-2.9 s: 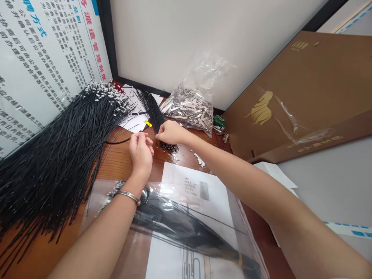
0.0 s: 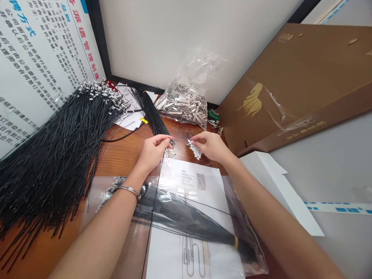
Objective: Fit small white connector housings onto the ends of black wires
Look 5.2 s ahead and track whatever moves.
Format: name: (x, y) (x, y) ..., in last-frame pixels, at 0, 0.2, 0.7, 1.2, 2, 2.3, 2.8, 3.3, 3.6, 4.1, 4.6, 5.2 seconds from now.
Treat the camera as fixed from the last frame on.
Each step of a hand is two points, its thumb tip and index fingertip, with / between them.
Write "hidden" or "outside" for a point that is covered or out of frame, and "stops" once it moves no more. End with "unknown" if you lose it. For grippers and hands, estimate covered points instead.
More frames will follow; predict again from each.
thin black wire: (155, 203) (158, 202) (155, 201) (154, 196) (154, 198) stops
small white connector housing: (189, 141) (189, 141) (170, 135) (163, 143) (165, 144) (167, 142) (168, 141) (174, 138) (174, 138) (176, 137) (173, 138) (176, 137)
left hand: (171, 139)/(174, 140) (172, 140)/(175, 139) (170, 138)/(169, 139) (152, 130)/(152, 132) (155, 131)/(155, 133) (156, 131)/(155, 133) (160, 132)/(160, 134) (171, 140)/(171, 141) (173, 140)/(173, 141) (175, 140)/(172, 142) (176, 141)/(173, 143) (178, 142)/(175, 143)
right hand: (193, 142)/(190, 142) (191, 145)/(189, 145) (171, 133)/(171, 134) (166, 144)/(163, 145) (167, 145)/(165, 146) (169, 143)/(167, 144) (170, 143)/(169, 144) (175, 136)/(175, 138) (176, 136)/(175, 139) (177, 134)/(176, 138) (174, 137)/(173, 140) (178, 135)/(178, 137)

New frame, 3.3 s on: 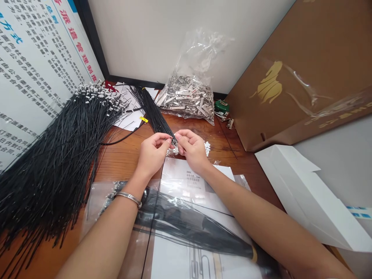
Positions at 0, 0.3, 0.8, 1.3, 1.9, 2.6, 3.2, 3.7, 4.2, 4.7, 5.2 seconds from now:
thin black wire: (156, 203) (156, 203) (156, 204) (156, 203) (157, 204) (161, 205) (148, 207) (147, 209) (144, 209) (143, 210) (141, 212)
left hand: (172, 139)/(172, 139) (173, 139)/(174, 140) (175, 138)/(173, 141) (177, 140)/(174, 142) (179, 141)/(176, 142) (179, 142)/(178, 146) (179, 143)/(178, 148) (175, 139)/(174, 140) (175, 140)/(173, 142) stops

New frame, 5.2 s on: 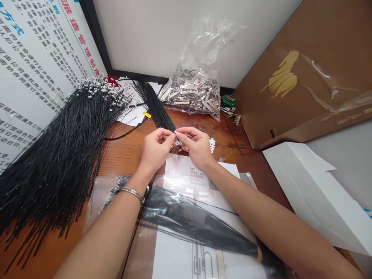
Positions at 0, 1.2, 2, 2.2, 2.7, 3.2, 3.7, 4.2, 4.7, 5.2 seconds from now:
thin black wire: (143, 206) (143, 208) (144, 211) (144, 212) (145, 211) (148, 210) (149, 209) (148, 209) (170, 192) (133, 134)
small white connector housing: (176, 133) (174, 134) (174, 135) (175, 134) (176, 133) (175, 134) (175, 135) (182, 128) (197, 124) (194, 124)
left hand: (178, 134)/(175, 138) (172, 136)/(174, 138) (172, 136)/(175, 138) (174, 135)/(175, 137) (174, 135)/(174, 137) (175, 135)/(174, 138) (173, 135)/(173, 139) (177, 136)/(177, 140) (177, 134)/(182, 127) (151, 115)/(168, 124)
right hand: (176, 133)/(176, 131) (174, 135)/(174, 135) (174, 137)/(175, 136) (175, 136)/(177, 135) (176, 134)/(179, 134) (176, 135)/(178, 135) (175, 136)/(177, 136) (178, 131)/(180, 129) (191, 120)/(192, 129) (189, 122)/(187, 126)

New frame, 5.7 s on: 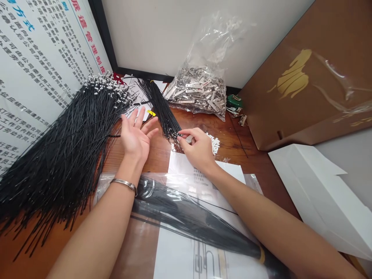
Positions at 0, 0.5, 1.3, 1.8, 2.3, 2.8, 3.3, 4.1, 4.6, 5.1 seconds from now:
thin black wire: hidden hidden hidden hidden hidden hidden hidden (164, 109) (164, 119) (159, 123)
left hand: (121, 112)/(141, 105) (160, 135)/(164, 127) (167, 137)/(168, 135) (168, 136)/(171, 137) (169, 136)/(172, 136) (176, 136)/(180, 137) (166, 133)/(169, 128) (170, 136)/(174, 130) (172, 138)/(174, 132) (163, 116)/(163, 109)
right hand: (181, 138)/(178, 134) (175, 142)/(173, 141) (175, 142)/(169, 139) (175, 141)/(168, 139) (177, 139)/(173, 135) (180, 138)/(173, 134) (179, 134)/(175, 133) (182, 132)/(178, 131) (171, 149)/(166, 152) (184, 151)/(179, 153)

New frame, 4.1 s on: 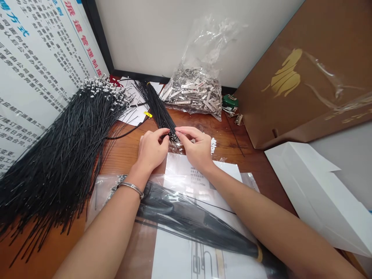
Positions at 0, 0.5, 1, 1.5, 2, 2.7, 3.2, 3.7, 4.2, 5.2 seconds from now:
thin black wire: (160, 110) (159, 120) (155, 124) (156, 167) (161, 189) (174, 202) (166, 205) (145, 204) (145, 204) (143, 201)
small white connector housing: hidden hidden hidden hidden hidden hidden hidden hidden (179, 147) (178, 134)
left hand: (167, 137)/(170, 131) (168, 138)/(171, 132) (158, 117)/(159, 110) (193, 147)/(176, 149) (198, 159)/(187, 169) (200, 170)/(186, 174) (181, 136)/(180, 145) (172, 134)/(174, 135) (172, 131)/(172, 132) (178, 131)/(175, 134)
right hand: (178, 132)/(174, 131) (167, 150)/(162, 153) (179, 151)/(175, 154) (197, 122)/(198, 125) (194, 123)/(197, 120) (192, 124)/(196, 121) (179, 130)/(183, 129) (185, 145)/(182, 144) (182, 145)/(183, 147) (177, 132)/(179, 135)

